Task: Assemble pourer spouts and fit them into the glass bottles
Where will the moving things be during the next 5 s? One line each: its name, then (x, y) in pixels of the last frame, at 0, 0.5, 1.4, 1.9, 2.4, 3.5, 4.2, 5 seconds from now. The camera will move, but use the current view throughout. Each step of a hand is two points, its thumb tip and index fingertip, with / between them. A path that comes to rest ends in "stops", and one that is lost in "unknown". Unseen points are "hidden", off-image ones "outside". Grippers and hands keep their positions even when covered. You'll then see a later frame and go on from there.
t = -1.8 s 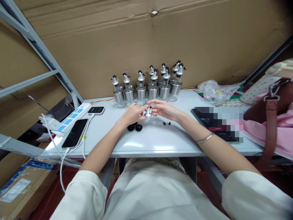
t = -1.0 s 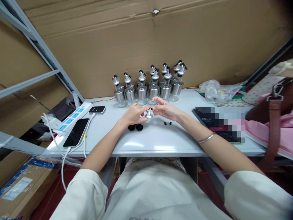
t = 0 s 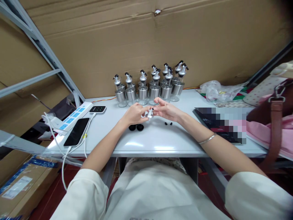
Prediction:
silver pourer spout: (150, 114) (154, 106) (153, 106) (155, 105) (154, 107) (156, 103) (157, 100) (156, 101)
round black stopper base: (136, 123) (136, 123) (136, 121) (146, 108) (149, 111) (151, 110) (152, 108) (152, 106)
left hand: (147, 117)/(151, 110) (131, 107)/(134, 109) (134, 118)/(135, 120) (141, 109)/(141, 110) (146, 109)/(145, 112) (147, 111)/(149, 110) stops
right hand: (153, 110)/(157, 104) (157, 104)/(159, 98) (158, 104)/(159, 99) (160, 102)/(160, 96) (159, 103)/(158, 98) (161, 100)/(160, 95) (163, 99)/(163, 94) (160, 100)/(160, 95)

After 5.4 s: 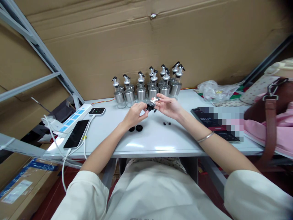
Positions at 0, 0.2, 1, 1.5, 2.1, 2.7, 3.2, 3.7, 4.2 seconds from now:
silver pourer spout: (154, 101) (154, 101) (152, 104) (151, 105) (151, 106) (152, 108) (150, 109) hidden hidden
round black stopper base: (150, 106) (151, 106) (149, 108) (148, 108) (149, 110) (150, 112) stops
left hand: (146, 111)/(146, 111) (147, 111)/(147, 111) (145, 114)/(152, 104) (142, 113)/(147, 106) (142, 111)/(146, 106) (146, 115)/(150, 109) stops
right hand: (158, 101)/(158, 96) (158, 101)/(159, 95) (156, 104)/(156, 98) (154, 104)/(156, 99) (137, 120)/(136, 120) (85, 191)/(86, 191) (91, 186)/(92, 186) (90, 187)/(91, 186) (91, 188)/(95, 188)

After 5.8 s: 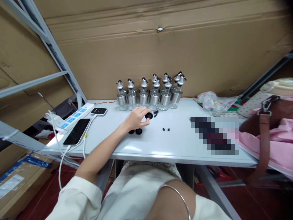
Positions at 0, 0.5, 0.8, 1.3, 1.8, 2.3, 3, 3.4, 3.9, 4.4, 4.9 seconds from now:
round black stopper base: (149, 116) (149, 115) (148, 115) (145, 111) (146, 108) (146, 110) (146, 112) (146, 113) (146, 113) (147, 108) (146, 110)
left hand: (146, 118)/(151, 114) (146, 118)/(151, 113) (147, 118)/(150, 112) (144, 114)/(146, 106) (145, 112)/(146, 105) (145, 114)/(142, 113) (144, 116)/(141, 116) (144, 117)/(140, 117) (143, 117)/(139, 118) (143, 112)/(146, 107) (147, 114)/(149, 107)

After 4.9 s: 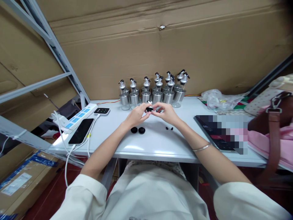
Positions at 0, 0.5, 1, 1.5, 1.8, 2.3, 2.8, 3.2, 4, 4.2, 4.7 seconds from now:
silver pourer spout: (150, 105) (149, 106) (148, 110) (148, 109) (149, 110) stops
round black stopper base: (149, 109) (148, 112) (146, 114) (145, 112) (145, 115) stops
small black spout lever: hidden (158, 112) (157, 112) (153, 112) (154, 111) (154, 110) (154, 111) (154, 111) (154, 111) (153, 111) (151, 108)
left hand: (150, 113)/(152, 107) (150, 115)/(151, 110) (146, 115)/(150, 112) (144, 115)/(151, 105) (144, 115)/(152, 107) (145, 116)/(152, 108) (145, 117)/(153, 108) (145, 117)/(153, 106) (145, 118)/(154, 106) (145, 118)/(154, 107) (147, 117)/(150, 106)
right hand: (151, 112)/(152, 110) (159, 111)/(159, 111) (159, 118)/(158, 118) (155, 113)/(156, 113) (156, 112)/(156, 111) (156, 111)/(155, 110) (155, 109)/(154, 107) (154, 110)/(154, 108) (154, 111)/(154, 108) (153, 111)/(154, 108) (153, 112)/(149, 111)

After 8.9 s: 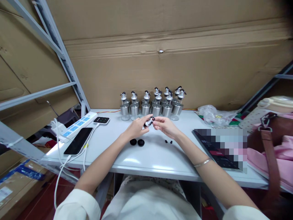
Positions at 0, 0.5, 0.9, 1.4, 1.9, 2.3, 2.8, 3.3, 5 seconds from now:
left hand: (146, 128)/(152, 116) (144, 128)/(151, 116) (145, 129)/(152, 118) (144, 128)/(152, 116) (145, 129)/(152, 116) (145, 128)/(152, 118) (146, 129)/(153, 118) (145, 128)/(153, 116) (155, 131)/(149, 110)

